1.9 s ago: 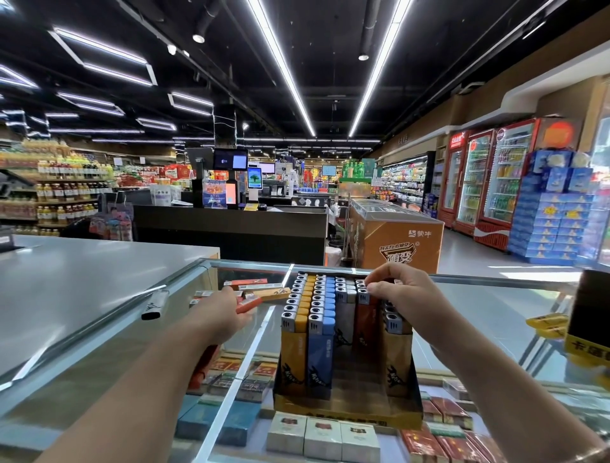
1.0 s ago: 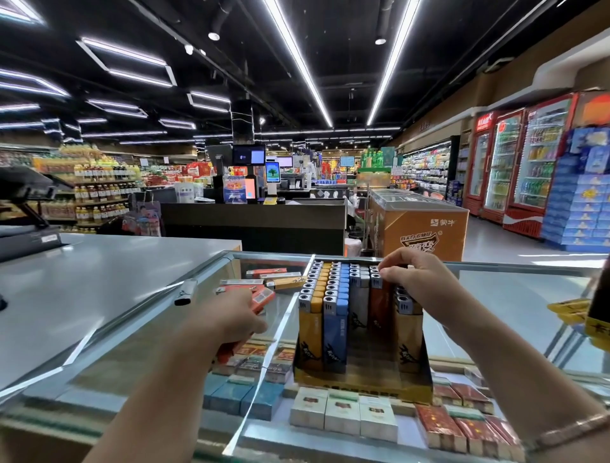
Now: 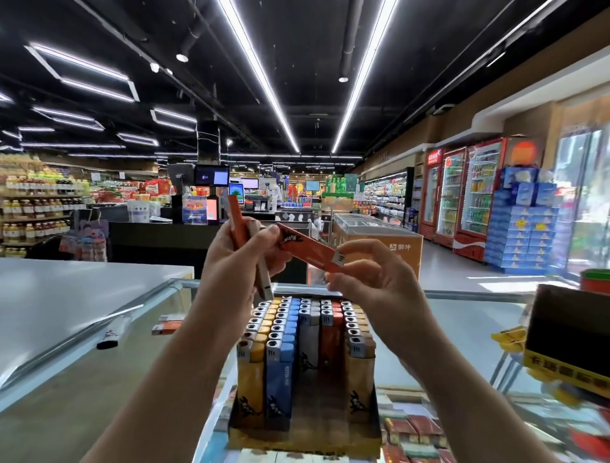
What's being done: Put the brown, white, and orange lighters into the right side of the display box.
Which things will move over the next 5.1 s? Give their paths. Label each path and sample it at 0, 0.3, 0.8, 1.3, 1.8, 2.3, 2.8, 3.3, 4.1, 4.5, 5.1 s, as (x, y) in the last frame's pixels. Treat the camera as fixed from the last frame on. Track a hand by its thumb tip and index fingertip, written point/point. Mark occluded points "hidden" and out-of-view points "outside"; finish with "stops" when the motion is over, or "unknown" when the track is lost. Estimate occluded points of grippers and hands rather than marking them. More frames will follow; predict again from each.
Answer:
orange lighter: (310, 249) (326, 259) (319, 331) (322, 352) (322, 359) stops
white lighter: (261, 272) (262, 287) (279, 284) (298, 282) (300, 269) (312, 269) (317, 318) (310, 348) stops
orange lighter: (237, 224) (245, 234) (244, 245) (249, 252) (241, 250) (267, 247) (266, 250) (279, 257) (292, 275) (310, 278) (332, 327)
left hand: (274, 229)/(268, 230) (278, 244)/(279, 242) (271, 246)/(285, 244) (279, 256)/(286, 260) (278, 256)/(280, 258) (288, 249)/(292, 264) (279, 247)/(291, 258) (292, 254)/(306, 255) (301, 259)/(279, 238) (306, 270)/(285, 267) (318, 324)/(329, 308)
right hand: (328, 281)/(333, 258) (358, 262)/(357, 247) (323, 300)/(309, 283) (323, 317)/(305, 314) (333, 292)/(323, 277) (326, 278)/(325, 263) (313, 296)/(303, 274) (303, 318)/(298, 306) (311, 306)/(303, 267) (323, 286)/(321, 267) (329, 293)/(321, 289)

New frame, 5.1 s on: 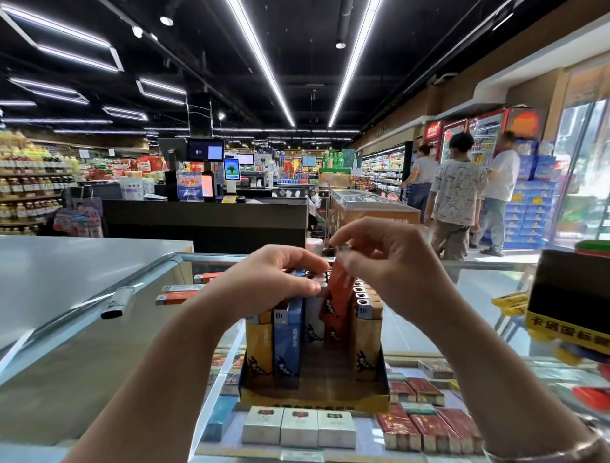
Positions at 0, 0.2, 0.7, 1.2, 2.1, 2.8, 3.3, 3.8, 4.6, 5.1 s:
orange lighter: (338, 291) (337, 308) (339, 315) (338, 320) stops
white lighter: (118, 303) (118, 303) (118, 303) (118, 303) (118, 303) (118, 303) (118, 303) (151, 287) (211, 258) (303, 212)
white lighter: (183, 288) (183, 288) (183, 288) (183, 288) hidden hidden hidden hidden (190, 274) (277, 237)
orange lighter: (178, 298) (178, 298) (178, 298) (178, 298) (205, 289) (199, 282) (202, 288) (139, 275) (182, 239) (246, 184)
left hand: (323, 289)/(334, 272) (322, 288)/(333, 279) (320, 289)/(335, 285) (319, 279)/(335, 281) (198, 293)/(205, 275) (188, 293)/(194, 286) (206, 297)/(198, 297) (135, 290)/(122, 284) (235, 263)/(217, 252) (304, 202)/(289, 191)
right hand: (336, 257)/(328, 251) (327, 282)/(310, 270) (336, 287)/(318, 284) (321, 289)/(316, 288) (338, 276)/(331, 265) (340, 275)/(329, 269) (340, 275)/(329, 270) (341, 275)/(328, 270) (341, 275)/(328, 273) (335, 242)/(334, 234)

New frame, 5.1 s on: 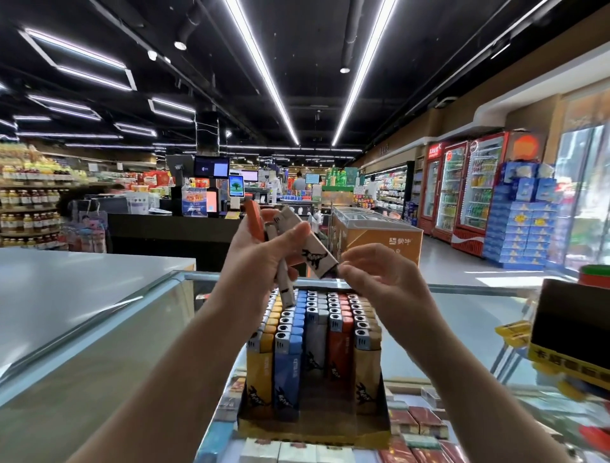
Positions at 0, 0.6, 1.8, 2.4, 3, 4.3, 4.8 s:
white lighter: (307, 243) (338, 260) (313, 348) (313, 351) (313, 351) hidden hidden
white lighter: (282, 272) (282, 278) (264, 254) (310, 271) (334, 261) (317, 350) (313, 359)
orange lighter: (254, 221) (264, 234) (209, 252) (258, 251) (249, 249) (264, 266) (268, 269)
left hand: (308, 232)/(294, 219) (312, 239)/(302, 214) (248, 238)/(249, 243) (304, 269)/(294, 263) (267, 225)/(296, 250) (262, 232)/(286, 261) (270, 236)/(282, 256)
right hand: (338, 269)/(337, 262) (328, 288)/(338, 221) (307, 321)/(295, 309) (335, 268)/(339, 247) (364, 255)/(358, 247) (301, 329)/(308, 317) (300, 333)/(290, 319)

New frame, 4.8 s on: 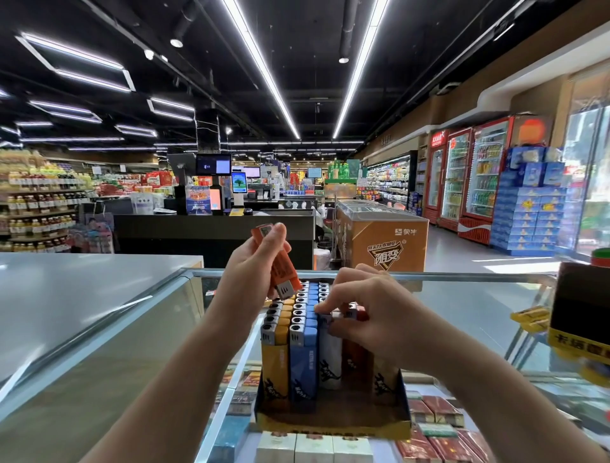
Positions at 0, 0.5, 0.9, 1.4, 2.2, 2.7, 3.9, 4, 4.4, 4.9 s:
orange lighter: (278, 262) (312, 258) (344, 261) (370, 288) (356, 349) stops
left hand: (280, 228)/(291, 248) (302, 242)/(284, 242) (327, 260)/(321, 242) (345, 344)/(353, 290) (345, 344)/(350, 298) (241, 271)/(251, 260) (245, 299)/(235, 288) (244, 301)/(228, 289) (251, 300)/(237, 293) (240, 309)/(234, 301)
right hand: (314, 325)/(303, 311) (325, 291)/(324, 249) (363, 247)/(357, 236) (366, 258)/(371, 250) (331, 333)/(341, 324) (347, 291)/(345, 294) (352, 285)/(344, 292) stops

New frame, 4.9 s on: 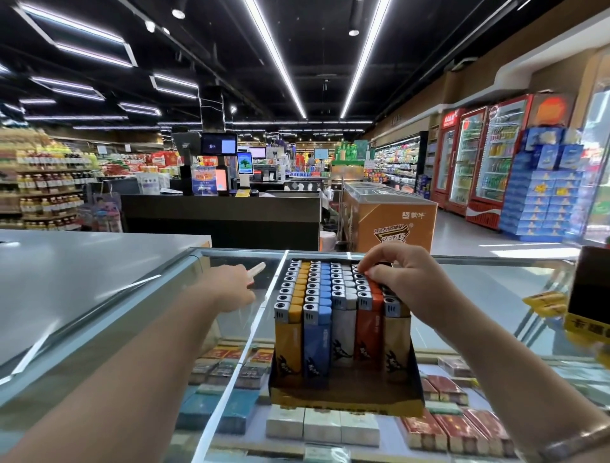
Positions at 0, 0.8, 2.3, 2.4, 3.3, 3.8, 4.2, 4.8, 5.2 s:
brown lighter: hidden (285, 222) (394, 284) (407, 298) (414, 348) (413, 357) stops
orange lighter: hidden hidden (359, 244) (359, 246) (365, 252) (365, 231) (344, 229) (395, 264) (377, 317)
white lighter: (254, 271) (260, 167) (353, 226) (353, 227) (362, 233) (360, 215) (341, 198) (337, 231) (340, 234)
left hand: (249, 289)/(243, 282) (290, 196)/(285, 199) (344, 248)/(355, 240) (345, 249)/(356, 241) (349, 253)/(358, 245) (348, 247)/(358, 228) (343, 226)/(352, 197) (338, 249)/(347, 230) (339, 254)/(349, 238)
right hand: (363, 266)/(355, 274) (362, 252)/(360, 243) (399, 275)/(386, 247) (406, 290)/(394, 269) (380, 342)/(369, 318) (372, 244)/(379, 228) (338, 279)/(333, 248) (370, 247)/(378, 221) (348, 295)/(347, 284)

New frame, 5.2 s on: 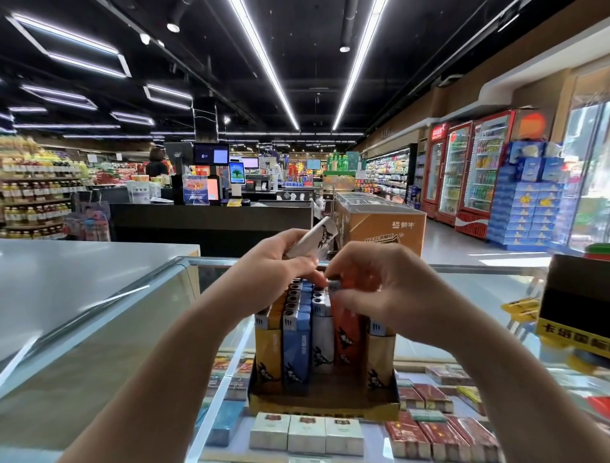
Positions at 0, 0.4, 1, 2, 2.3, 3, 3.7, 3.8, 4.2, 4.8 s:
brown lighter: (380, 356) (380, 356) (380, 356) (380, 356) (380, 356) (380, 356) (380, 356) (380, 356) (380, 356) (383, 370)
orange lighter: (347, 320) (349, 339) (353, 346) (347, 348) (347, 348) (347, 348) (347, 348) (347, 348) (347, 348) (350, 365)
white lighter: (312, 241) (313, 241) (308, 232) (349, 235) (340, 243) (345, 271) (324, 345) stops
left hand: (320, 261)/(329, 246) (321, 257)/(329, 245) (314, 242)/(323, 245) (330, 246)/(349, 259) (334, 270)/(334, 235) (317, 291)/(332, 297) (322, 293)/(330, 291) (319, 293)/(328, 294) (309, 263)/(316, 257) (300, 296)/(277, 274)
right hand: (326, 301)/(324, 289) (333, 315)/(343, 303) (329, 321)/(329, 303) (360, 231)/(359, 212) (355, 237)/(359, 215) (367, 259)/(361, 233) (307, 326)/(303, 309) (307, 325)/(301, 312) (360, 266)/(360, 271) (363, 286)/(356, 304)

